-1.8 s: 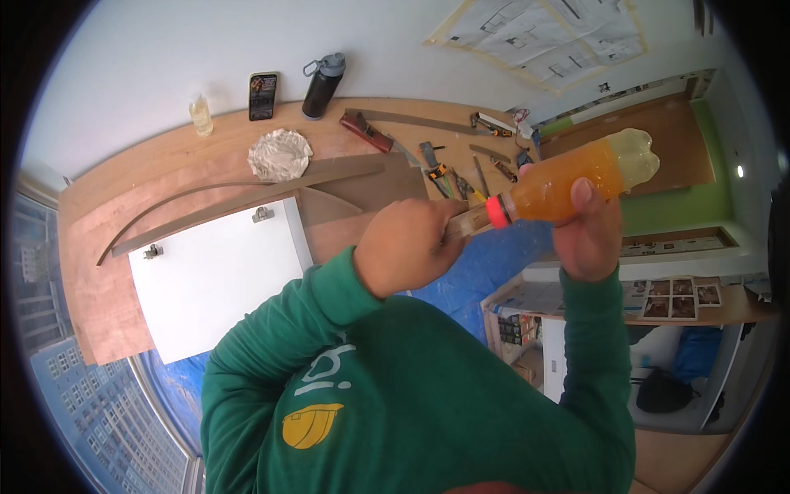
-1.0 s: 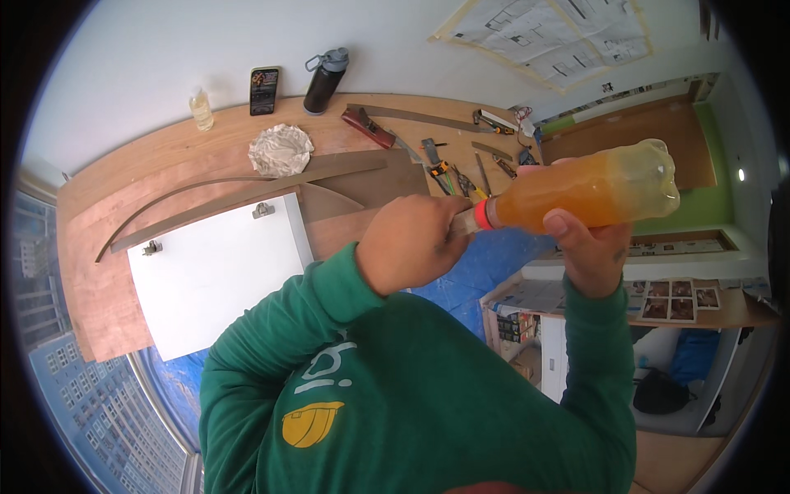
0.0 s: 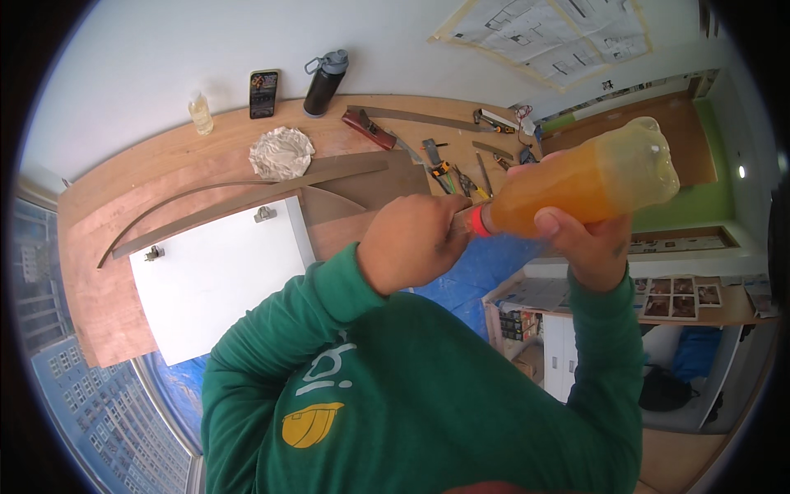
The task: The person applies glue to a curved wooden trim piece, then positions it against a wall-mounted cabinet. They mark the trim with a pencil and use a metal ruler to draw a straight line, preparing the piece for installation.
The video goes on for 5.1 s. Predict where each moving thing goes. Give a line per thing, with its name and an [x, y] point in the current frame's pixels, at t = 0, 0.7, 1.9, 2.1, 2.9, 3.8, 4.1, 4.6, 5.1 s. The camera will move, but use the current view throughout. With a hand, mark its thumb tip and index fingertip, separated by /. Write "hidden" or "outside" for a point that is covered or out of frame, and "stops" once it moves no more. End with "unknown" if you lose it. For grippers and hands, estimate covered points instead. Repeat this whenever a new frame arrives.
plastic bottle of amber glue with red cap: [580, 183] [576, 156] [580, 195] [588, 196] [576, 184] [584, 192] [585, 186] [580, 189] [584, 169]
right hand: [536, 213]/[543, 151] [528, 194]/[532, 135] [523, 237]/[534, 162] [543, 235]/[551, 167] [572, 203]/[556, 153] [539, 229]/[552, 161] [537, 224]/[547, 153] [536, 227]/[545, 157] [539, 208]/[545, 147]

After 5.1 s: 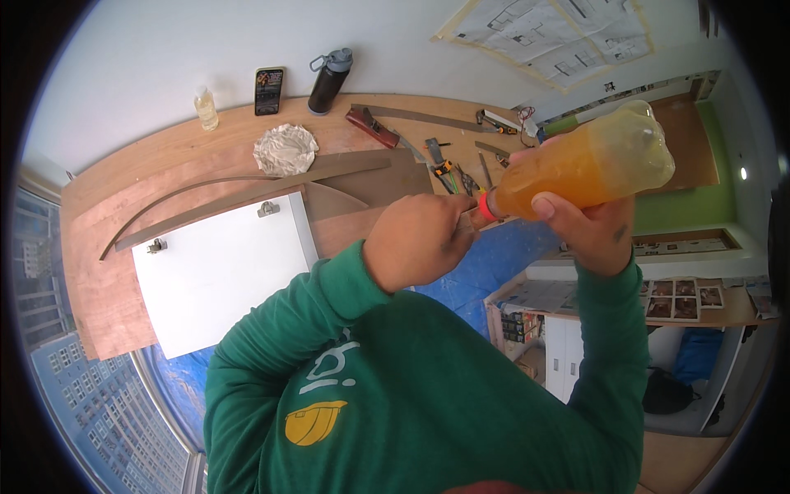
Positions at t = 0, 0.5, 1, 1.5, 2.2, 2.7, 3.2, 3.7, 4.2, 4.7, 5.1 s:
plastic bottle of amber glue with red cap: [583, 164] [589, 177] [592, 176] [592, 171] [592, 174] [595, 182] [606, 171] [604, 176] [614, 161] [592, 168] [578, 201]
wooden trim piece with gray face: [473, 220] [467, 223] [482, 216] [481, 218] [474, 219] [473, 216] [487, 205] [485, 205] [484, 207] [474, 216] [482, 217]
right hand: [538, 202]/[544, 144] [541, 217]/[548, 148] [548, 211]/[558, 151] [553, 200]/[558, 147] [557, 195]/[559, 160] [561, 196]/[565, 172] [574, 185]/[579, 165] [574, 187]/[582, 168] [600, 169]/[597, 145] [564, 182]/[564, 160] [541, 231]/[539, 162]

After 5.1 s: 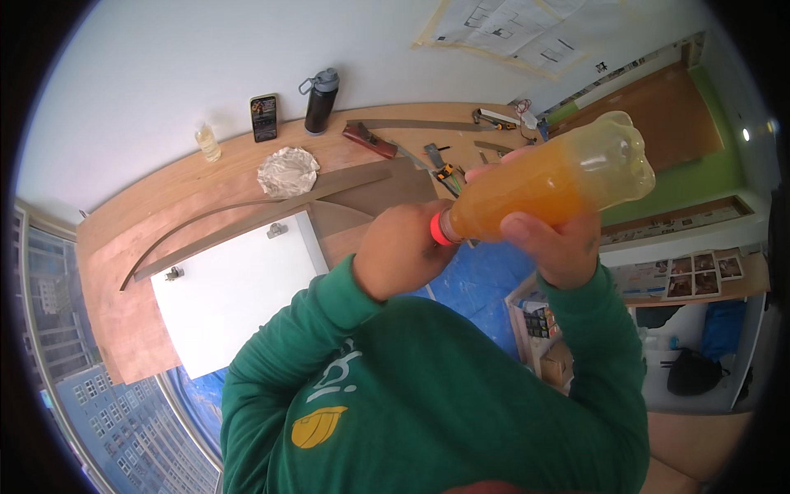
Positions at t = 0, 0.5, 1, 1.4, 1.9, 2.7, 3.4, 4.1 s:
plastic bottle of amber glue with red cap: [549, 183] [599, 172] [595, 166] [593, 163] [588, 155] [571, 120] [498, 127] [471, 138]
wooden trim piece with gray face: [470, 214] [481, 213] [483, 218] [479, 217] [476, 213] [481, 207] [487, 206] [486, 212]
left hand: [462, 243]/[459, 221] [461, 246]/[455, 216] [463, 248]/[459, 217] [461, 247]/[458, 213] [458, 244]/[453, 211] [455, 240]/[445, 210] [453, 244]/[448, 218] [455, 246]/[447, 224]
right hand: [511, 219]/[506, 150] [597, 175]/[590, 156] [573, 176]/[574, 160] [567, 177]/[569, 156] [562, 168]/[563, 151] [580, 108]/[552, 105] [490, 106]/[482, 120] [477, 111]/[454, 131]

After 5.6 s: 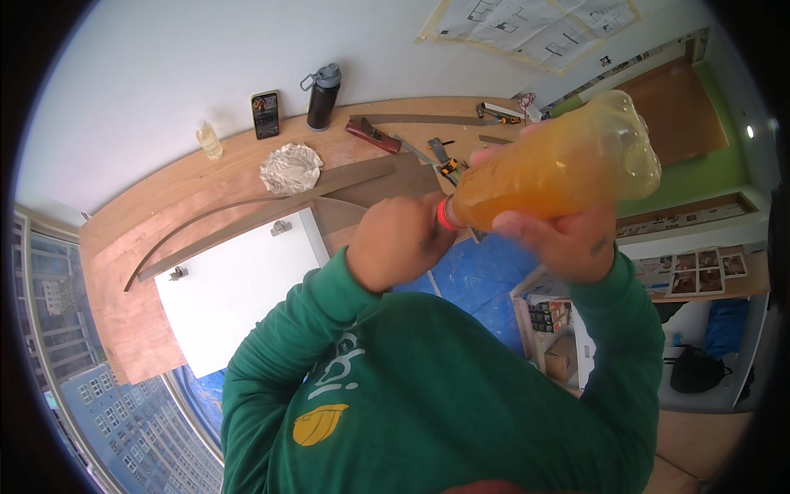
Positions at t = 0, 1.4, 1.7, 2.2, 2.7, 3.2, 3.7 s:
plastic bottle of amber glue with red cap: [553, 169] [562, 189] [571, 182] [595, 168] [584, 168] [595, 165] [593, 172]
wooden trim piece with gray face: hidden [451, 226] [458, 227] [480, 215] [463, 225] [483, 221] [479, 225]
left hand: [452, 231]/[445, 217] [460, 241]/[456, 214] [464, 243]/[459, 214] [463, 245]/[452, 214] [461, 247]/[450, 214] stops
right hand: [501, 224]/[515, 127] [513, 236]/[533, 146] [518, 234]/[539, 138] [563, 200]/[571, 145] [548, 203]/[555, 154] [569, 182]/[576, 145] [572, 191]/[576, 151]

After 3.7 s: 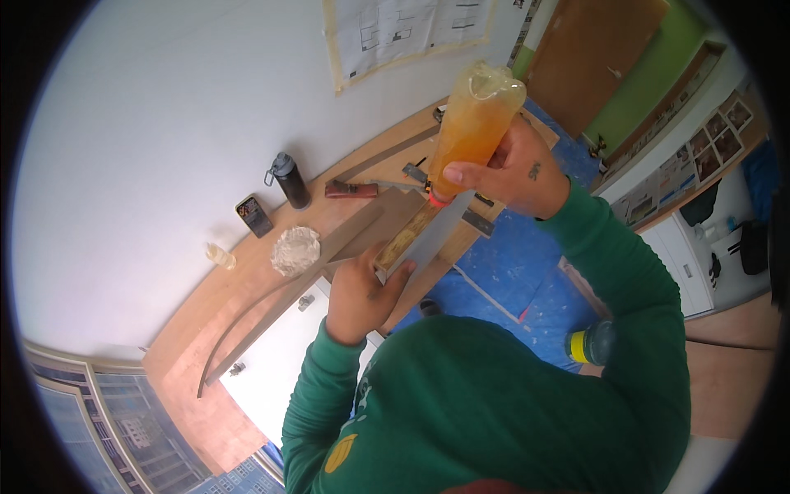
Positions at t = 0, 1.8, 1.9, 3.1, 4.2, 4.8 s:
plastic bottle of amber glue with red cap: [473, 131] [502, 109] [497, 110] [477, 99] [474, 107] [507, 90]
wooden trim piece with gray face: [422, 235] [427, 226] [425, 226] [422, 218] [422, 224] [430, 210]
right hand: [454, 165]/[451, 123] [483, 119]/[489, 92] [479, 122]/[485, 94] [461, 111]/[464, 85] [451, 136]/[458, 102] [486, 104]/[497, 80]

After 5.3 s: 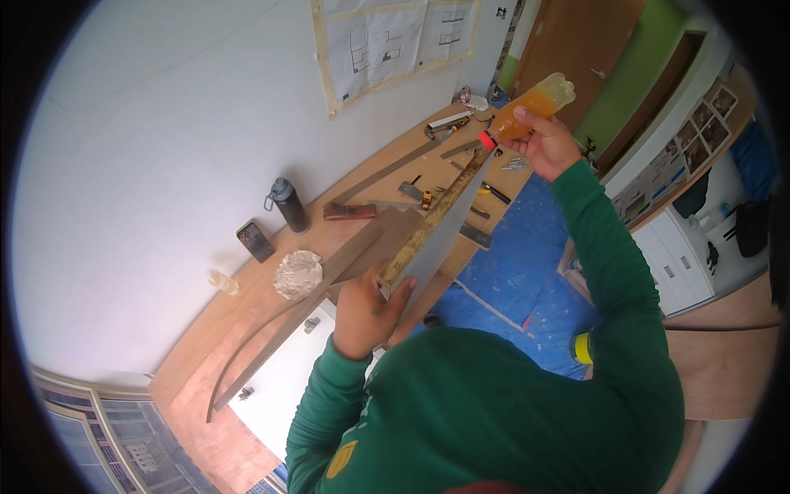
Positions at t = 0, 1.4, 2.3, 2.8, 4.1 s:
plastic bottle of amber glue with red cap: [528, 110] [512, 104] [492, 112] [525, 98] [521, 101]
right hand: [522, 105]/[513, 103] [487, 122]/[496, 104] [470, 135]/[479, 113] [501, 115]/[512, 98] [500, 114]/[507, 100]

